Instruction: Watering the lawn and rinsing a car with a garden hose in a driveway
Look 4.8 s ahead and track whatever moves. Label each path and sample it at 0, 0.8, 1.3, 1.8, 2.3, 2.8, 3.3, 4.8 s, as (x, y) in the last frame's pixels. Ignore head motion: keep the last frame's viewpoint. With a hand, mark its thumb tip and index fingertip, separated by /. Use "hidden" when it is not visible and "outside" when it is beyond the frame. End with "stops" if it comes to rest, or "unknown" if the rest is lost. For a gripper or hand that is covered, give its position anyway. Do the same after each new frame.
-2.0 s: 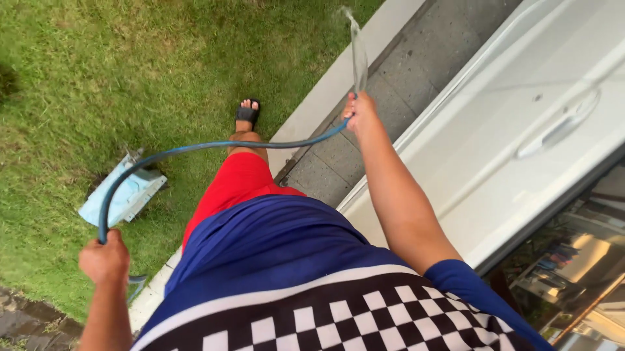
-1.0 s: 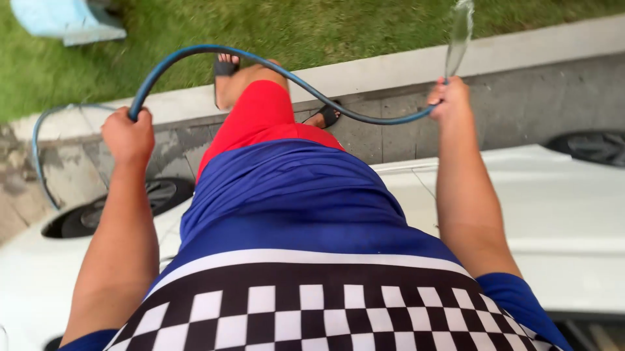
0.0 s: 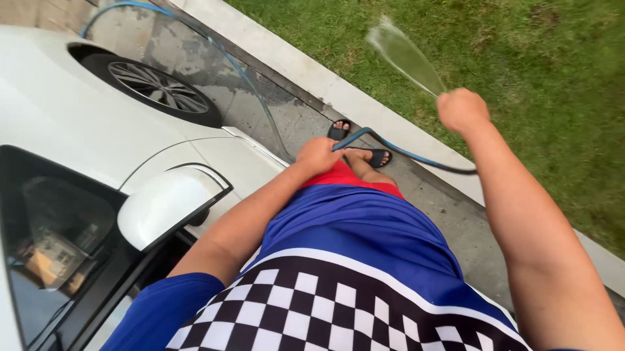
blue garden hose: (391, 146) (362, 110) (346, 98) (353, 96) (344, 115) (332, 108) (332, 118) (359, 129)
left hand: (342, 152)/(339, 157) (320, 147)/(313, 154) (317, 142)/(312, 148) (314, 139)/(308, 150) (290, 148)/(286, 157) (281, 148)/(277, 156) (281, 149)/(275, 157) (289, 149)/(280, 156)
right hand: (445, 96)/(452, 111) (368, 58)/(381, 71) (346, 31)/(360, 50) (371, 41)/(385, 56) (425, 73)/(413, 83) (430, 59)/(419, 64) (442, 71)/(429, 75) (489, 122)/(472, 124)

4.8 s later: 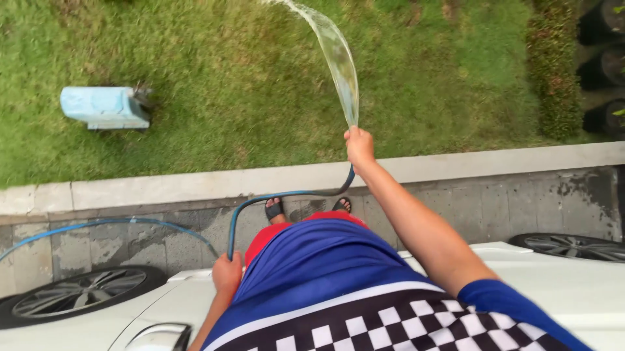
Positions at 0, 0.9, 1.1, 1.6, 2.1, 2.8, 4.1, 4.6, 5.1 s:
blue garden hose: (278, 194) (300, 185) (305, 186) (307, 186) (318, 195) (298, 183) (310, 184) (311, 192) (301, 187)
left hand: (238, 250)/(235, 262) (245, 223)/(243, 233) (244, 222)/(240, 234) (240, 219)/(235, 229) (254, 211)/(247, 227) (255, 210)/(251, 225) (250, 207)/(246, 225) (249, 209)/(242, 224) (259, 214)/(256, 232)
right hand: (353, 129)/(344, 137) (388, 129)/(377, 137) (395, 134)/(383, 140) (419, 152)/(409, 154) (392, 144)/(384, 152) (325, 145)/(332, 155) (373, 142)/(365, 151) (369, 159)/(365, 168) (338, 156)/(347, 163)

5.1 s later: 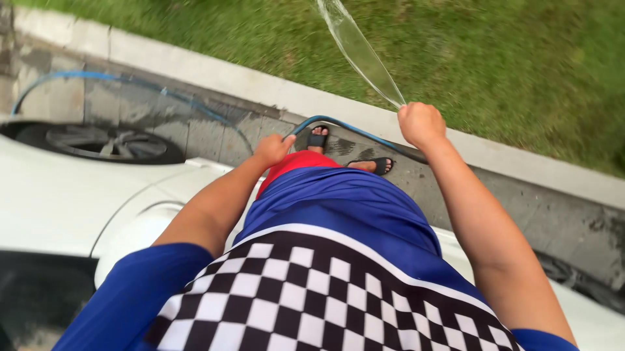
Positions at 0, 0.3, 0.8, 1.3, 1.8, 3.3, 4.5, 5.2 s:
blue garden hose: (347, 126) (339, 119) (337, 115) (351, 126) (356, 136) (348, 123) (455, 158) (492, 157)
left hand: (294, 136)/(284, 152) (295, 139)/(285, 151) (296, 138)/(285, 150) (296, 140)/(284, 152) (296, 143)/(282, 153) (257, 105)/(248, 133) (344, 169)/(321, 178) (372, 176)/(351, 187)
right hand: (403, 107)/(407, 119) (378, 106)/(386, 115) (376, 108)/(385, 115) (396, 116)/(403, 126) (407, 126)/(413, 136) (459, 175)/(452, 168) (592, 209)/(589, 201) outside

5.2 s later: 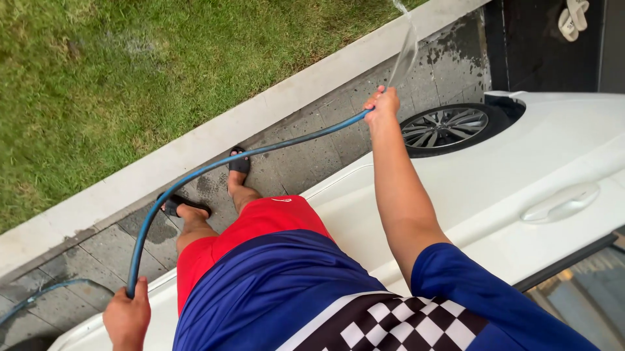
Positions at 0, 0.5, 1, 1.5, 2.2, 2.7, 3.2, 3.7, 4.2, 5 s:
blue garden hose: (225, 161) (223, 159) (220, 171) (221, 179) (241, 189) (237, 192) (209, 199) (169, 212) (135, 223) (81, 247)
left hand: (142, 278)/(139, 299) (142, 271)/(138, 294) (144, 274)/(142, 299) (146, 277)/(146, 302) (162, 274)/(158, 292) (170, 264)/(165, 283) (158, 269)/(157, 284) (143, 277)/(146, 291) (130, 284)/(138, 294) (121, 292)/(131, 300)
right hand: (387, 91)/(380, 88) (380, 94)/(373, 91) (363, 99)/(355, 97) (355, 106)/(346, 104) (338, 101)/(333, 107) (302, 105)/(299, 115) (239, 123)/(249, 120) (167, 152)/(186, 142) (110, 180)/(133, 168) (15, 231)/(50, 219)

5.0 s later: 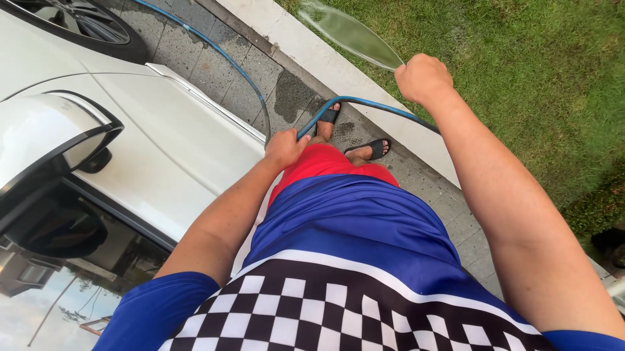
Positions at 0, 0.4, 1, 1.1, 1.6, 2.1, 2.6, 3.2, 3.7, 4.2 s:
blue garden hose: (366, 102) (372, 103) (390, 132) (392, 136) (396, 161) (395, 174) (405, 168) (429, 171) (424, 163) (396, 146)
left hand: (308, 136)/(295, 143) (309, 136)/(294, 143) (313, 137)/(297, 142) (316, 137)/(298, 141) (320, 138)/(300, 139) (328, 133)/(306, 131) (333, 124)/(309, 124) (330, 121)/(306, 123) (326, 124)/(304, 129) (304, 126)/(282, 133)
right hand: (401, 67)/(410, 84) (419, 80)/(427, 90) (449, 131)/(452, 138) (455, 139)/(457, 145) (468, 179)/(462, 187) (469, 220)/(459, 221) (473, 242)/(467, 236) (510, 275)/(509, 265) (516, 254)/(511, 244) (515, 210)/(506, 201)

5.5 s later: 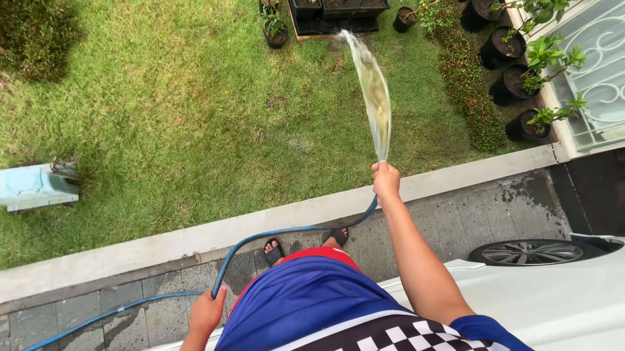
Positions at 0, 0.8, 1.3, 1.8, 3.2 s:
blue garden hose: (283, 231) (285, 226) (291, 225) (294, 240) (260, 226)
left hand: (225, 285)/(220, 305) (227, 284)/(224, 304) (233, 282)/(227, 299) (237, 282)/(232, 301) (234, 280)/(230, 295)
right hand: (382, 165)/(372, 168) (384, 155)/(375, 158) (383, 156)/(376, 160) (361, 174)/(354, 182) (305, 150)/(300, 159)

